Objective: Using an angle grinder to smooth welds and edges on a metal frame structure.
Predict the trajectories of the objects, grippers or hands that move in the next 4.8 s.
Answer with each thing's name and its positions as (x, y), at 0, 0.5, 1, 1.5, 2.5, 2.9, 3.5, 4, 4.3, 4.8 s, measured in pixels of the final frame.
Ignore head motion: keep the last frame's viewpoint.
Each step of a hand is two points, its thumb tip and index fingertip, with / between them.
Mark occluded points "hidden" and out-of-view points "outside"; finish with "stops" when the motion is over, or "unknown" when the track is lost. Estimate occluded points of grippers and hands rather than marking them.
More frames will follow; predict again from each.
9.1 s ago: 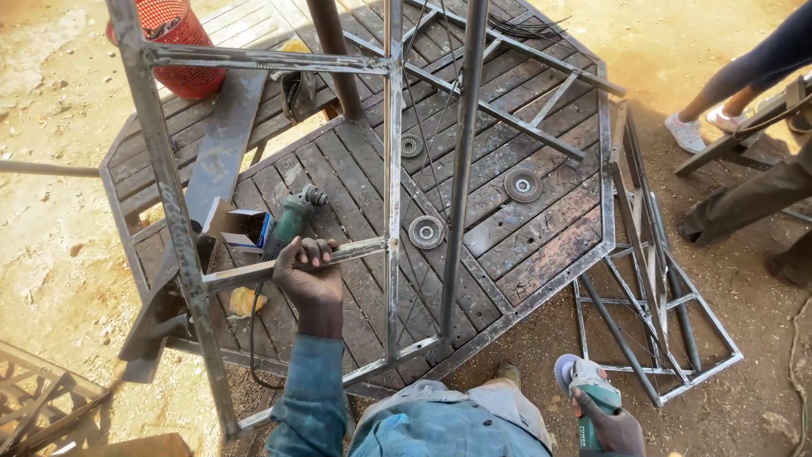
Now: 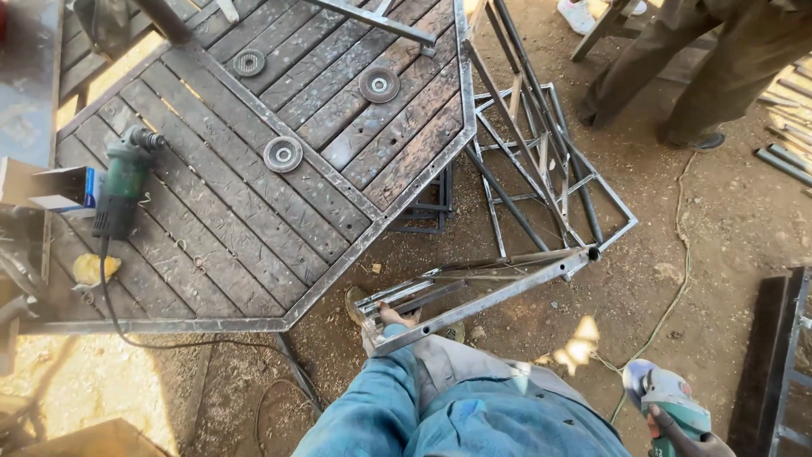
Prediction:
welded metal frame: (469, 292) (445, 326) (440, 335) (494, 271) (467, 271) (454, 262) (449, 264) (450, 270) stops
teal and silver angle grinder with sanding disc: (669, 406) (662, 375) (646, 352) (666, 369) (619, 331) (600, 316) (593, 300) (564, 290) (550, 292) (536, 291)
left hand: (382, 296)/(404, 299) (337, 325)/(308, 342) (344, 365)/(340, 375) (410, 307)/(394, 307) (360, 303)/(352, 284) (352, 296)/(347, 283) (350, 297)/(345, 285) (354, 302)/(350, 292) stops
right hand: (651, 429)/(659, 395) (641, 374)/(656, 404) (638, 364)/(650, 364) (652, 370)/(663, 400) (621, 331)/(641, 338) (623, 312)/(642, 313) (575, 314)/(614, 306) (536, 311)/(572, 301) (518, 314)/(550, 306) (505, 313)/(535, 303)

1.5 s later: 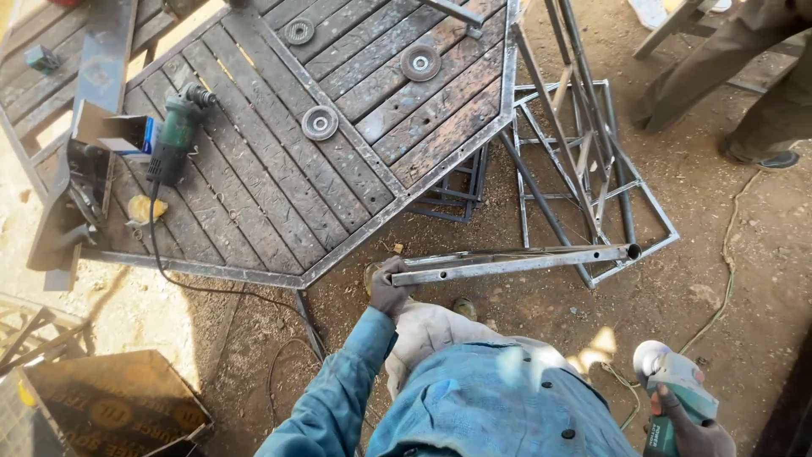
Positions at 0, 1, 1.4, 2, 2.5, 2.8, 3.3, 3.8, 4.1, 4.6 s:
welded metal frame: (507, 263) (482, 261) (471, 250) (465, 251) (465, 257) (466, 260) (465, 261) (460, 275) (472, 261) (473, 256)
teal and silver angle grinder with sanding disc: (672, 387) (627, 340) (612, 325) (600, 300) (572, 288) (559, 289) (543, 286) (573, 294) (587, 304) (575, 289)
left hand: (420, 286)/(404, 283) (374, 276)/(369, 257) (368, 268)/(364, 256) (365, 269)/(362, 258) (369, 275)/(366, 265) (367, 277)/(371, 268) (368, 277)/(370, 268) (366, 283)/(370, 274) (368, 284)/(374, 276) (372, 285)/(377, 276)
right hand: (657, 385)/(664, 418) (628, 340)/(650, 351) (636, 323)/(658, 328) (577, 311)/(621, 311) (540, 303)/(580, 301) (522, 306)/(557, 303) (509, 302)/(542, 298) (541, 304)/(572, 307) (551, 308)/(578, 315) (545, 307)/(587, 305)

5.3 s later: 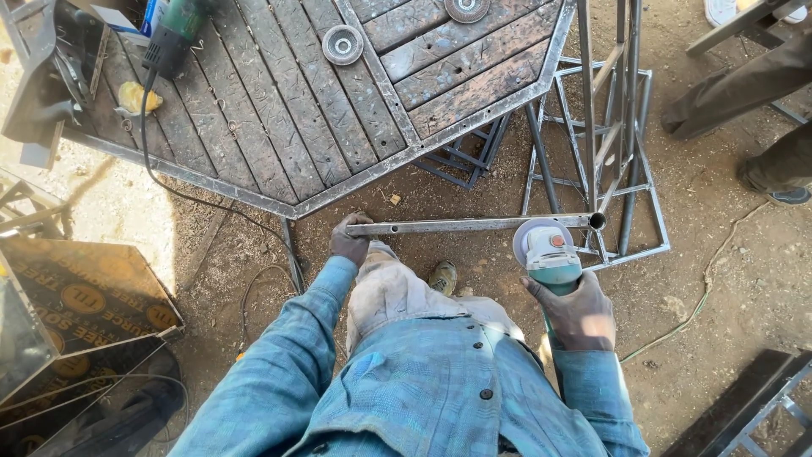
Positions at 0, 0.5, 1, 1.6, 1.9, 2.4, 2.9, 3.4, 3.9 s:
welded metal frame: (472, 225) (471, 226) (472, 228) (465, 229) (455, 229) (473, 226) (473, 226) (471, 227) (468, 233)
teal and silver angle grinder with sanding disc: (553, 267) (528, 261) (536, 262) (502, 261) (492, 258) (554, 259) (598, 259) (576, 255) (555, 260)
right hand: (534, 269)/(567, 282) (496, 272)/(545, 277) (505, 274)/(552, 280) (479, 278)/(525, 277) (472, 278)/(514, 275) (524, 269)/(569, 274) (565, 261)/(615, 272) (542, 264)/(588, 272) (524, 267)/(555, 274)

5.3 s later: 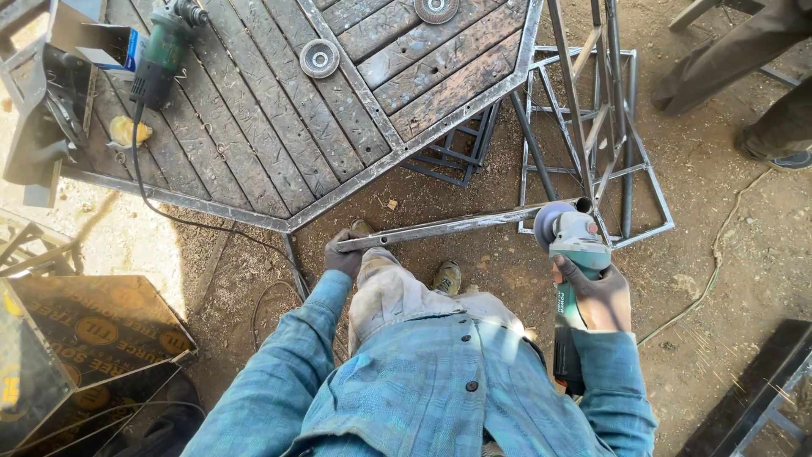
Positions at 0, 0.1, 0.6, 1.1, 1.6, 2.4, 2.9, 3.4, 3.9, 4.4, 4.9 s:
welded metal frame: (462, 225) (462, 225) (460, 230) (461, 228) (461, 230) (460, 232) (462, 237) (463, 240) (462, 237) (469, 238) (473, 240)
teal and silver angle grinder with sanding disc: (577, 254) (576, 251) (544, 251) (564, 261) (575, 256) (566, 259) (576, 263) (576, 275) (555, 276) (546, 282) (553, 272)
right hand: (544, 254)/(566, 263) (545, 253)/(564, 263) (508, 259)/(531, 266) (527, 260)/(549, 270) (540, 254)/(560, 269) (529, 257)/(551, 267) (532, 264)/(556, 276) (534, 278)/(562, 287) (516, 282)/(545, 282) (515, 290)/(541, 285) (523, 286)/(565, 290)

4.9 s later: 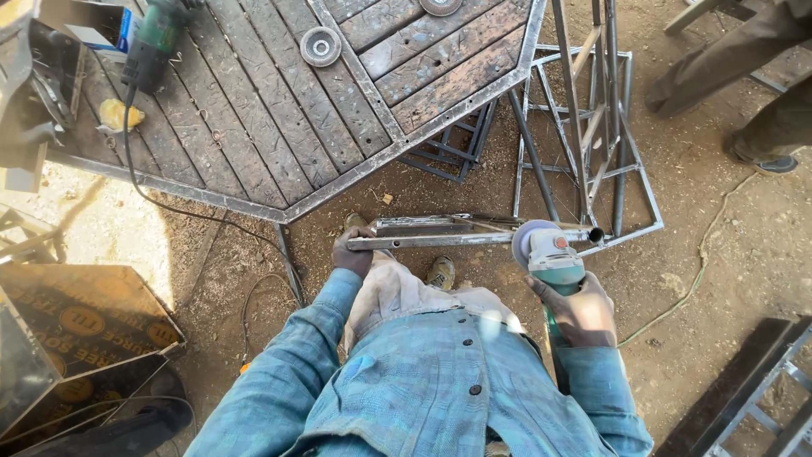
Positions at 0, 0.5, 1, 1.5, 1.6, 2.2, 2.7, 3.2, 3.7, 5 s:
welded metal frame: (472, 235) (510, 209) (487, 225) (505, 218) (514, 218) (502, 220) (505, 226) (522, 218) (532, 226) (545, 228)
teal and silver angle grinder with sanding disc: (554, 267) (534, 256) (523, 256) (543, 252) (552, 253) (535, 253) (540, 252) (557, 253) (614, 256) (606, 273)
left hand: (368, 241)/(372, 239) (403, 233)/(408, 229) (397, 239)/(406, 234) (409, 233)/(418, 232) (409, 234)/(418, 233) (411, 232)/(419, 233) (419, 235)/(425, 234) (420, 233)/(427, 232) (422, 236)/(426, 235) (433, 229)/(442, 219)
right hand: (525, 280)/(565, 284) (497, 274)/(542, 267) (490, 278)/(536, 267) (502, 271)/(550, 266) (520, 264)/(567, 262) (503, 274)/(554, 267) (503, 267)/(549, 262) (524, 271)/(572, 269) (578, 264)/(619, 274) (562, 279)/(602, 279)

